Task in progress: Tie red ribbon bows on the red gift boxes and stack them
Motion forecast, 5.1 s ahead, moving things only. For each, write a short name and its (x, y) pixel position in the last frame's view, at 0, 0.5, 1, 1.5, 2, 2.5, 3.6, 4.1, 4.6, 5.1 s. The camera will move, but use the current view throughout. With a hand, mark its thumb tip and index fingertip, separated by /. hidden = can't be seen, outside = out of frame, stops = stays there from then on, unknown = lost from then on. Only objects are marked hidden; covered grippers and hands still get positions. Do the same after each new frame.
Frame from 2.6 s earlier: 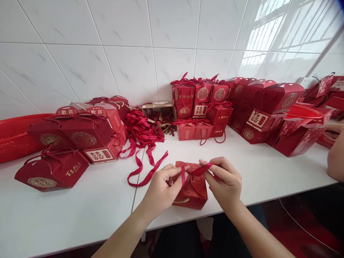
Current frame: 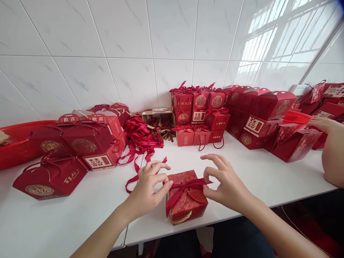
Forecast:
patterned orange-red gift box with gold cord handle: (187, 197) (187, 197) (187, 189) (203, 116) (202, 120) stops
red satin ribbon: (185, 186) (187, 185) (186, 181) (204, 106) (203, 110) stops
red gift box with red cord handle: (52, 178) (52, 178) (52, 178) (52, 178) (52, 178) (52, 178) (52, 178) (52, 178) (66, 187) (192, 215)
red satin ribbon: (131, 184) (131, 184) (131, 184) (131, 184) (153, 169) (168, 159) (178, 238) (193, 222) (211, 204) (214, 219)
left hand: (170, 181)/(166, 192) (167, 184)/(167, 189) (181, 207)/(173, 178) (203, 119)/(194, 109) (199, 122)/(195, 121) (169, 166)/(169, 158) unknown
right hand: (209, 184)/(210, 185) (211, 186)/(212, 187) (223, 188)/(222, 182) (230, 185)/(229, 178) (233, 185)/(228, 179) (234, 186)/(230, 181) (203, 196)/(203, 192) (241, 185)/(238, 182) (241, 187)/(237, 186) (218, 201)/(216, 217)

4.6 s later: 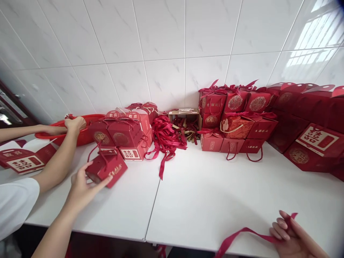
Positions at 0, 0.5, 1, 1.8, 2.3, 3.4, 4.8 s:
red gift box with red cord handle: (107, 168) (214, 230) (213, 226) (220, 227) (219, 228) (212, 231) (214, 230)
red satin ribbon: (245, 231) outside outside outside outside (202, 199) (194, 198)
left hand: (111, 179)/(97, 163) outside/(205, 206) (195, 250)/(206, 203) (217, 215)/(222, 220) (216, 216)/(220, 224) (196, 208)/(200, 185) (163, 190)/(164, 191)
right hand: (289, 220)/(282, 216) (260, 235)/(255, 255) outside (225, 218)/(244, 249) (224, 221)/(245, 248) (210, 208)/(209, 222) (240, 209)/(234, 200)

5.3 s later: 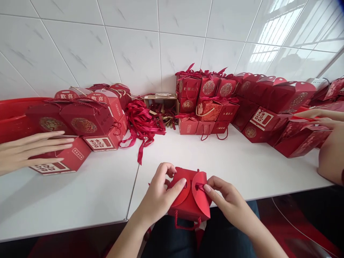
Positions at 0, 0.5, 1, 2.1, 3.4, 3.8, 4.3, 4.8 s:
red gift box with red cord handle: (189, 194) (187, 192) (186, 187) (186, 188) (192, 213) (192, 213) (192, 213) (183, 189)
red satin ribbon: (199, 186) (196, 180) (189, 178) (186, 177) (197, 118) (200, 133) (190, 154) (184, 178)
left hand: (181, 177)/(176, 176) (174, 174)/(160, 187) (166, 174)/(164, 184) unknown
right hand: (205, 185)/(208, 196) (207, 169)/(217, 173) (215, 171)/(221, 178) (212, 185)/(210, 211) (209, 120)/(202, 123) (216, 141)/(205, 149) (211, 150)/(195, 147) (247, 170)/(247, 177)

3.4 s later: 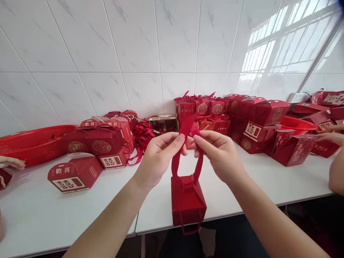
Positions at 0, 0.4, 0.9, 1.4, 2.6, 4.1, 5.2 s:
red gift box with red cord handle: (188, 200) (188, 200) (188, 200) (186, 198) (191, 209) (185, 194) (187, 192)
red satin ribbon: (187, 136) (191, 146) (187, 161) (187, 188) (190, 192) (184, 183) (190, 182)
left hand: (185, 135)/(191, 144) (189, 148)/(189, 146) (181, 149)/(187, 146) (137, 188)/(139, 185) (184, 189)/(189, 197) (171, 175)/(172, 180) (183, 208)/(178, 180)
right hand: (195, 137)/(192, 139) (200, 150)/(194, 156) (201, 158)/(189, 156) (242, 177)/(244, 185) (196, 182)/(196, 189) (203, 187)/(205, 188) (219, 182)/(219, 171)

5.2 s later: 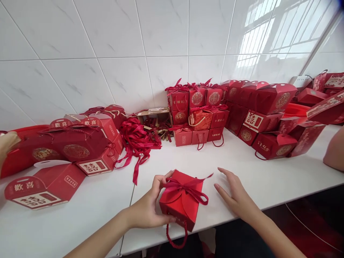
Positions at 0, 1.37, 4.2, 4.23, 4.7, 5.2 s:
red gift box with red cord handle: (182, 200) (184, 122) stops
red satin ribbon: (184, 188) (183, 112) stops
pinkish-red gift box with cream label: (46, 186) (46, 186) (46, 186) (46, 186) (95, 194) (158, 203)
red satin ribbon: (137, 171) (142, 162) hidden hidden hidden hidden
left hand: (176, 223)/(170, 187) (159, 176)/(151, 165) unknown
right hand: (218, 184)/(218, 170) (226, 185)/(223, 184) unknown

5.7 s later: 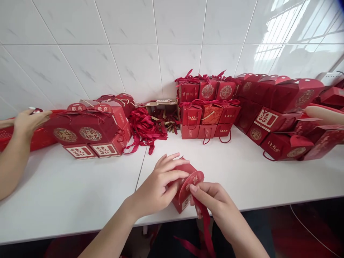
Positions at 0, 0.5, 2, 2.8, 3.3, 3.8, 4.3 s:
pinkish-red gift box with cream label: (185, 188) (186, 188) (184, 193) (190, 195) (188, 193) (190, 195) (188, 197)
red satin ribbon: (205, 222) (203, 219) (204, 228) (207, 227) (193, 176) (190, 180) (185, 186)
left hand: (176, 179)/(191, 180) (179, 177)/(194, 181) (170, 182)/(173, 173) (176, 166)/(173, 175) (167, 167)/(167, 168) (173, 181)/(167, 194) (184, 186)/(173, 195)
right hand: (191, 183)/(192, 208) (189, 177)/(189, 199) (186, 174)/(184, 183) (189, 168)/(186, 174) (211, 182)/(209, 191) (207, 174)/(211, 184) (192, 184)/(190, 186)

